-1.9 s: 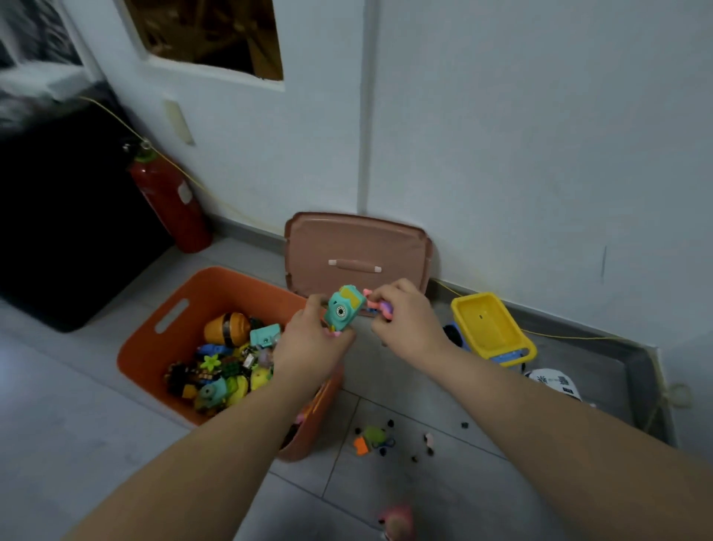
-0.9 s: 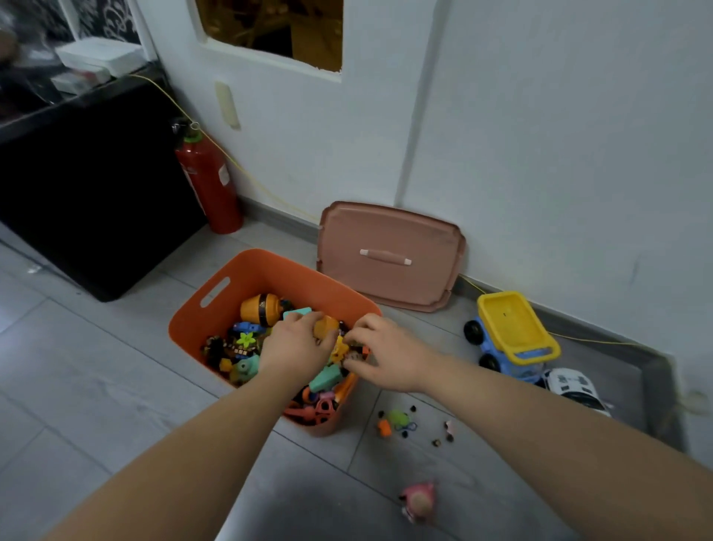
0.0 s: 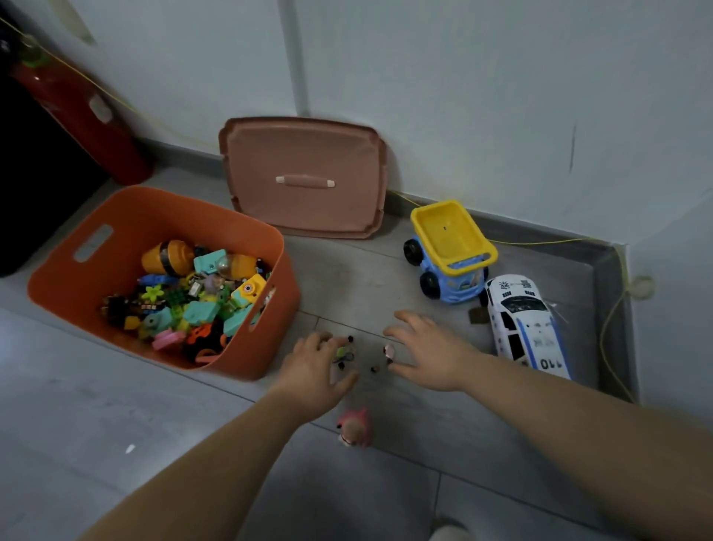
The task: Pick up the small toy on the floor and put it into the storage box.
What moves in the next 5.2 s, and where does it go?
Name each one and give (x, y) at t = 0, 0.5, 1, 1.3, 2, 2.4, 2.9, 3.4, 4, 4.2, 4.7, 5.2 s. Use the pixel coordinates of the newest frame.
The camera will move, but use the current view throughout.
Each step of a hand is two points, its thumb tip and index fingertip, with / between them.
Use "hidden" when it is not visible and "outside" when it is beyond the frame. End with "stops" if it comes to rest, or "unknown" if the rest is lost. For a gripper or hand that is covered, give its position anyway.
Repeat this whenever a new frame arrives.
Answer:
round pink toy: (355, 427) (355, 427) (348, 395) (345, 396) (337, 371) (316, 370) (342, 318) (264, 236) hidden hidden hidden (215, 345)
small green and orange toys: (341, 354) (341, 354) (336, 355) (345, 376) (346, 367) (325, 369) (353, 317) (281, 238) (233, 270) (218, 280) (181, 304) (181, 304)
tiny pink and white figure: (389, 352) (389, 352) hidden hidden hidden (365, 359) (413, 287) hidden hidden hidden hidden hidden
left hand: (359, 370)/(346, 339) (373, 435)/(355, 366) (361, 392)/(345, 340) (354, 384)/(340, 361) (344, 361)/(334, 358) (325, 364)/(318, 367) (352, 314)/(349, 313) (265, 230)/(258, 230) (200, 275)/(179, 240) (199, 257)/(174, 230) (304, 278)/(309, 259) (352, 363)/(353, 347)
right hand: (390, 363)/(386, 326) (407, 369)/(420, 322) (371, 388)/(367, 338) (358, 376)/(344, 341) (361, 370)/(370, 354) (363, 357)/(374, 354) (392, 286)/(407, 293) (278, 208)/(297, 221) (169, 235)/(180, 253) (187, 228)/(198, 252) (318, 268)/(329, 281) (380, 355)/(380, 341)

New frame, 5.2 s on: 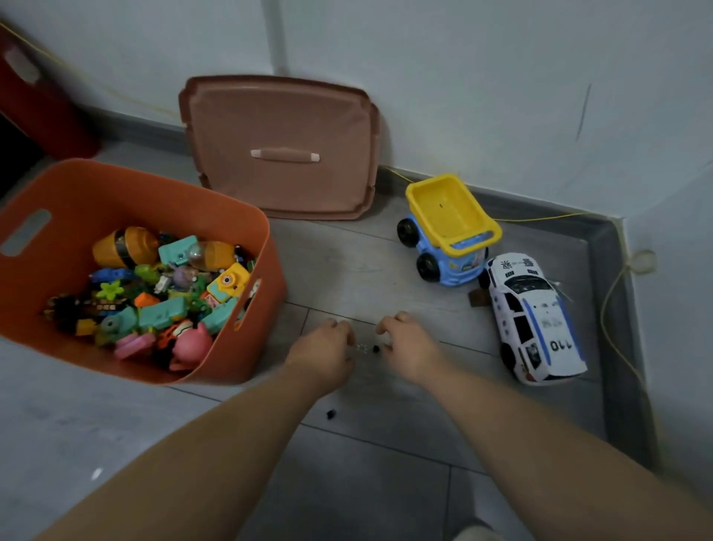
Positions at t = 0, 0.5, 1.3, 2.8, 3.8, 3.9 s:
left hand: (351, 356)/(352, 339) (363, 348)/(363, 332) (366, 359)/(373, 338) (318, 327)/(304, 351) (171, 218)/(186, 236) (171, 212)/(188, 224)
right hand: (381, 345)/(379, 329) (385, 347)/(381, 343) (387, 347)/(384, 346) (332, 354)/(336, 361) (177, 192)/(171, 210) (182, 183)/(177, 207)

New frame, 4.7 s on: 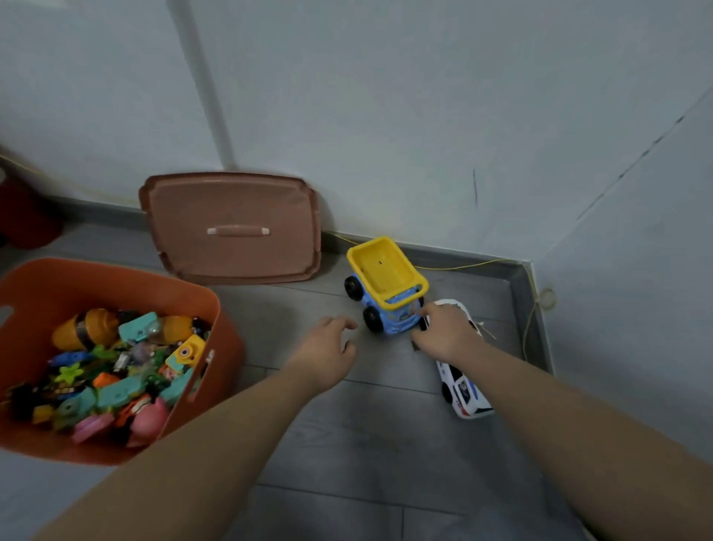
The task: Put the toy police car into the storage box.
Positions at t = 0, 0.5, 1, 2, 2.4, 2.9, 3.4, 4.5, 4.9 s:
white toy police car: (461, 363) (461, 354) (468, 358) (406, 332) (314, 280) (162, 268) (141, 309) (173, 330) (177, 322)
left hand: (350, 339)/(352, 322) (415, 378)/(414, 357) (430, 359)/(432, 346) (376, 310)/(372, 328) (261, 259)/(262, 282) (72, 265)/(72, 263) (42, 288)/(43, 318) (76, 302)/(56, 296) (84, 307)/(66, 282)
right hand: (415, 329)/(419, 321) (443, 376)/(465, 324) (462, 385)/(478, 333) (435, 378)/(445, 309) (345, 329)/(359, 255) (174, 311)/(167, 236) (161, 340)/(105, 296) (175, 348)/(133, 315) (153, 356)/(137, 314)

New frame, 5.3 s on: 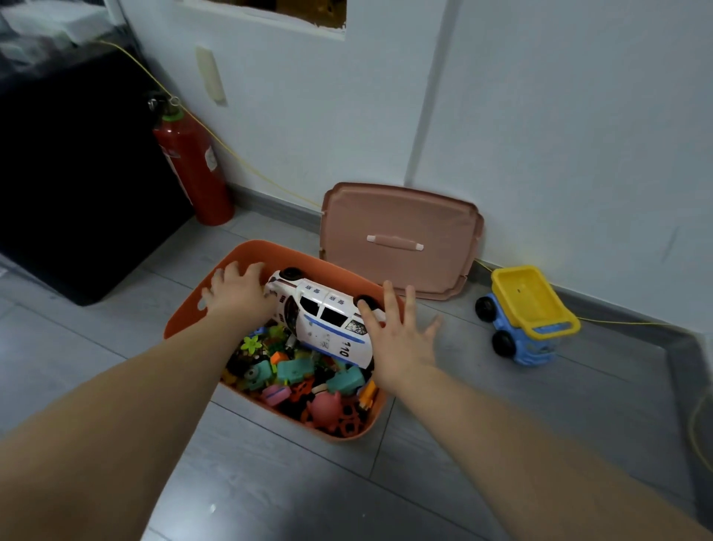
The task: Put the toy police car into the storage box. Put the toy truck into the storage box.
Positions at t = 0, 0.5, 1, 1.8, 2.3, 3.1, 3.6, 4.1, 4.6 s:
yellow and blue toy truck: (528, 313) (528, 313) (528, 313) (539, 310) (570, 348) (576, 218) (507, 232) (479, 261) (452, 378)
orange storage box: (290, 340) (379, 382) (418, 404) stops
left hand: (270, 288)/(258, 261) (303, 316)/(320, 284) (415, 302)/(413, 280) (497, 306)/(486, 291) (503, 311)/(498, 296) (541, 160)/(497, 183) (488, 168)/(488, 203) (442, 217)/(454, 240) (430, 306)/(418, 302)
right hand: (380, 370)/(364, 294) (499, 385)/(473, 333) (512, 415)/(518, 336) (528, 352)/(533, 319) (582, 365)/(574, 358) (610, 261)/(603, 263) (543, 286)/(538, 259) (534, 286)/(554, 220) (499, 375)/(503, 310)

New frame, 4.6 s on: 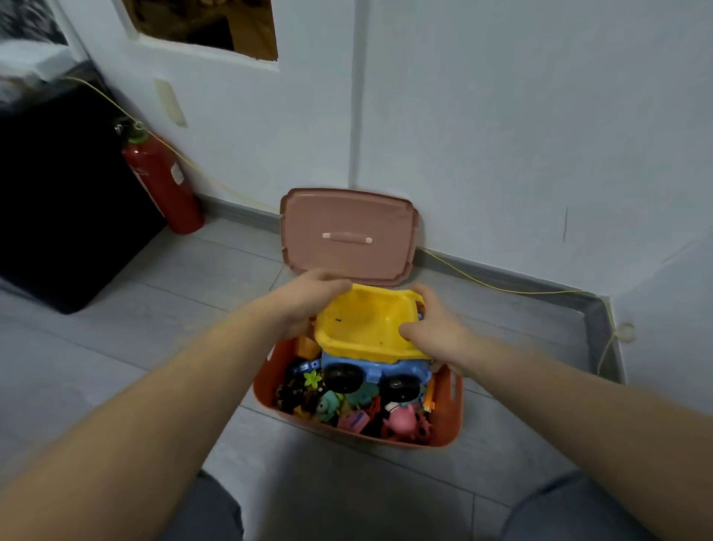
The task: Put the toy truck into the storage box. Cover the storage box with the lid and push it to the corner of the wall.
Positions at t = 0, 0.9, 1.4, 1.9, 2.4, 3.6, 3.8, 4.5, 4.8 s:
white toy police car: (380, 339) (380, 339) (380, 339) (380, 339) (380, 339) (368, 323) (366, 322) (362, 322) (357, 320)
yellow and blue toy truck: (371, 338) (360, 343) (367, 363) (355, 378) (363, 384) (340, 384) (347, 380) (340, 384) (340, 384)
left hand: (347, 283)/(344, 282) (310, 319)/(337, 293) (316, 322)/(339, 306) (313, 343)/(343, 321) (334, 342)/(341, 332) (338, 337)/(326, 295) (350, 364)/(328, 301) (308, 352)/(319, 305) (321, 334)/(320, 300)
right hand: (402, 331)/(410, 283) (392, 346)/(390, 295) (394, 342)/(393, 313) (379, 382)/(392, 335) (393, 377)/(391, 338) (361, 357)/(395, 318) (388, 363)/(397, 312) (378, 358)/(399, 320) (377, 317)/(399, 301)

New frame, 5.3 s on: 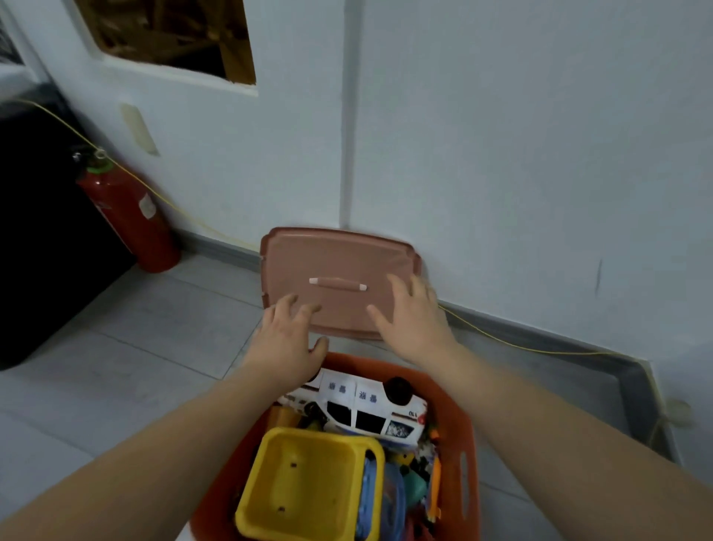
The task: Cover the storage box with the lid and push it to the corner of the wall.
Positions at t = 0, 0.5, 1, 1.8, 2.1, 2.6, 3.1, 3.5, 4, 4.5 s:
pink box lid: (339, 282) (340, 282) (319, 309) (361, 342) (356, 395) (344, 482) (345, 452) (342, 453) (342, 456) (343, 451)
left hand: (327, 336)/(315, 300) (340, 321)/(323, 293) (332, 332)/(319, 299) (295, 373)/(317, 320) (280, 458)/(352, 409) outside outside/(359, 487) outside/(349, 496) outside/(349, 496) (292, 438)/(262, 376)
right hand: (371, 304)/(392, 272) (379, 276)/(394, 233) (381, 313)/(388, 296) (436, 393)/(409, 364) (462, 471)/(434, 448) outside outside outside outside (441, 459)/(477, 418)

